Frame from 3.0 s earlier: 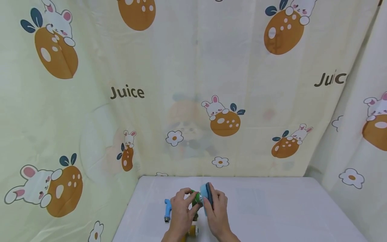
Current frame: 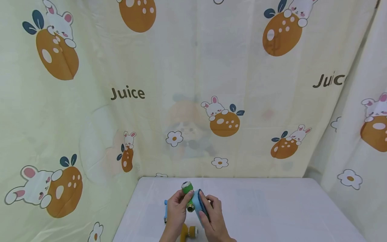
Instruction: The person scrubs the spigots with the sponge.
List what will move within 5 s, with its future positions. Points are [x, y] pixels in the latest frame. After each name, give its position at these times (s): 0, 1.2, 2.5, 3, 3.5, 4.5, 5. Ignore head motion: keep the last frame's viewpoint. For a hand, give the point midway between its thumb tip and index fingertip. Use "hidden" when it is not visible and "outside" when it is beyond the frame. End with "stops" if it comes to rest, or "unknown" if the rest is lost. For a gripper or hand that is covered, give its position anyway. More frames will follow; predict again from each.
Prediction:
blue sponge with dark scouring pad: [200, 202] [206, 198] [212, 196] [213, 196] [212, 197] [206, 198] [204, 197]
green spigot: [189, 194] [193, 198] [208, 233] [205, 233] stops
blue spigot: [166, 209] [166, 209] [166, 209] [166, 209] [173, 208] [189, 198] [196, 194]
left hand: [199, 187] [201, 188] [214, 232] [191, 202] [189, 206] [195, 192] [203, 190]
right hand: [207, 198] [212, 191] [218, 189] [219, 189] [217, 191] [211, 191] [211, 191]

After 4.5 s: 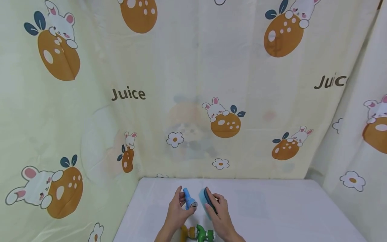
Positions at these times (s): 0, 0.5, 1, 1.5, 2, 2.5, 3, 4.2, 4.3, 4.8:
blue sponge with dark scouring pad: [207, 199] [205, 198] [206, 200] [210, 197] [211, 197] [212, 197] stops
blue spigot: [189, 200] [196, 196] [199, 197] [206, 198] stops
left hand: [196, 193] [203, 191] [206, 194] [212, 193] [215, 194] [217, 194] [215, 195] stops
right hand: [212, 192] [211, 193] [212, 194] [217, 189] [219, 188] [219, 188] [223, 186] [217, 191] stops

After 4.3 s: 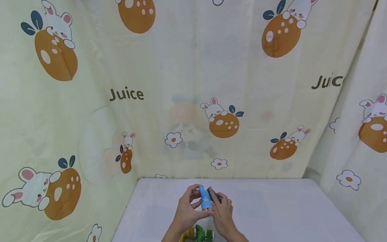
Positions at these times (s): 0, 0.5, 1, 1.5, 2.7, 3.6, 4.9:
blue sponge with dark scouring pad: [214, 197] [214, 197] [213, 197] [206, 200] [204, 201] [212, 194] [206, 199]
blue spigot: [205, 199] [205, 200] [193, 193] [193, 196] [191, 200] [197, 207] [195, 197]
left hand: [213, 193] [212, 196] [200, 185] [203, 190] [201, 198] [204, 201] [203, 193]
right hand: [216, 190] [216, 192] [220, 192] [210, 198] [207, 201] [214, 195] [211, 190]

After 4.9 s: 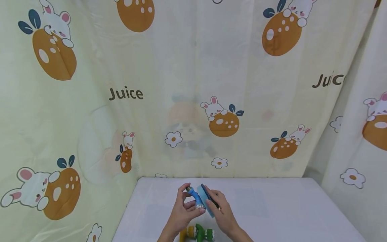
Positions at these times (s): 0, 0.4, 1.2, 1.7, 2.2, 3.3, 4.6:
blue spigot: [195, 197] [195, 197] [198, 200] [200, 201] [203, 203] [189, 192] [196, 197]
left hand: [203, 192] [203, 193] [206, 194] [207, 195] [210, 197] [194, 186] [200, 193]

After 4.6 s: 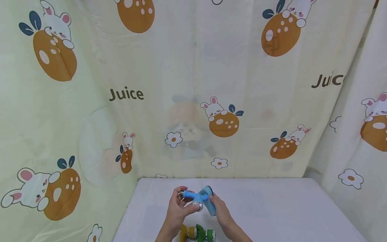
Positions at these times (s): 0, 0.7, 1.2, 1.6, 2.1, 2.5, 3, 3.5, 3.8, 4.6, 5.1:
blue sponge with dark scouring pad: [208, 199] [211, 193] [199, 199] [201, 198] [203, 197] [204, 197] [206, 194] [212, 192] [207, 197] [207, 195] [214, 194]
blue spigot: [196, 198] [203, 206] [191, 211] [194, 215] [196, 212] [196, 211] [201, 211] [205, 211] [198, 207] [203, 211] [210, 216]
left hand: [200, 193] [211, 203] [202, 192] [206, 197] [208, 198] [209, 201] [213, 204] [216, 206] [209, 200] [215, 206] [221, 213]
right hand: [216, 189] [219, 184] [204, 193] [205, 193] [206, 191] [208, 190] [211, 187] [218, 185] [214, 191] [213, 188] [220, 186]

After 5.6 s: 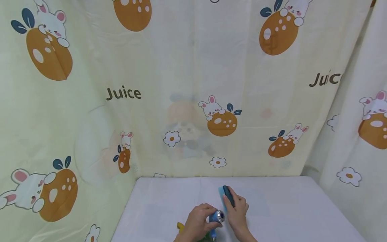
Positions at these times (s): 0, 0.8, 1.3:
blue sponge with dark scouring pad: [226, 196] [233, 199] [234, 206]
blue spigot: [215, 219] [224, 229] [223, 231]
left hand: [228, 216] [233, 227] [232, 226]
right hand: [232, 188] [239, 192] [240, 199]

